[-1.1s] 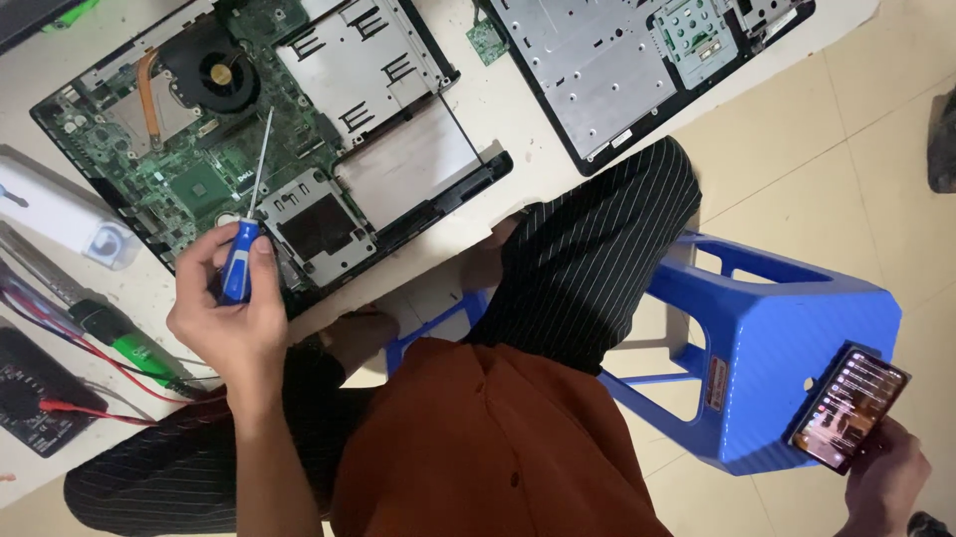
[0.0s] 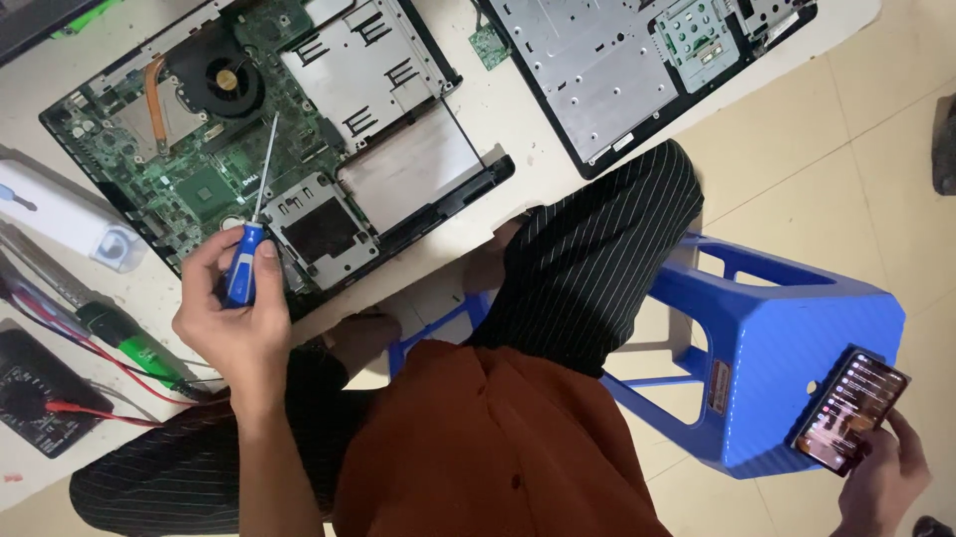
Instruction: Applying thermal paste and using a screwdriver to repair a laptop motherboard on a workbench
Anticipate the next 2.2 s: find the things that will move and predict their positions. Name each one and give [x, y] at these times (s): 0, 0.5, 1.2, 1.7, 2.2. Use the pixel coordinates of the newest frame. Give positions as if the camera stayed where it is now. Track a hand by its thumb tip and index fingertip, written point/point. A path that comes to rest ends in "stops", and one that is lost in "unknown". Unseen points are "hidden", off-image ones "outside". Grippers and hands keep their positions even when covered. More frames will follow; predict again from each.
right hand: [869, 437]/[878, 406] [804, 407]/[882, 413] [808, 409]/[898, 413] stops

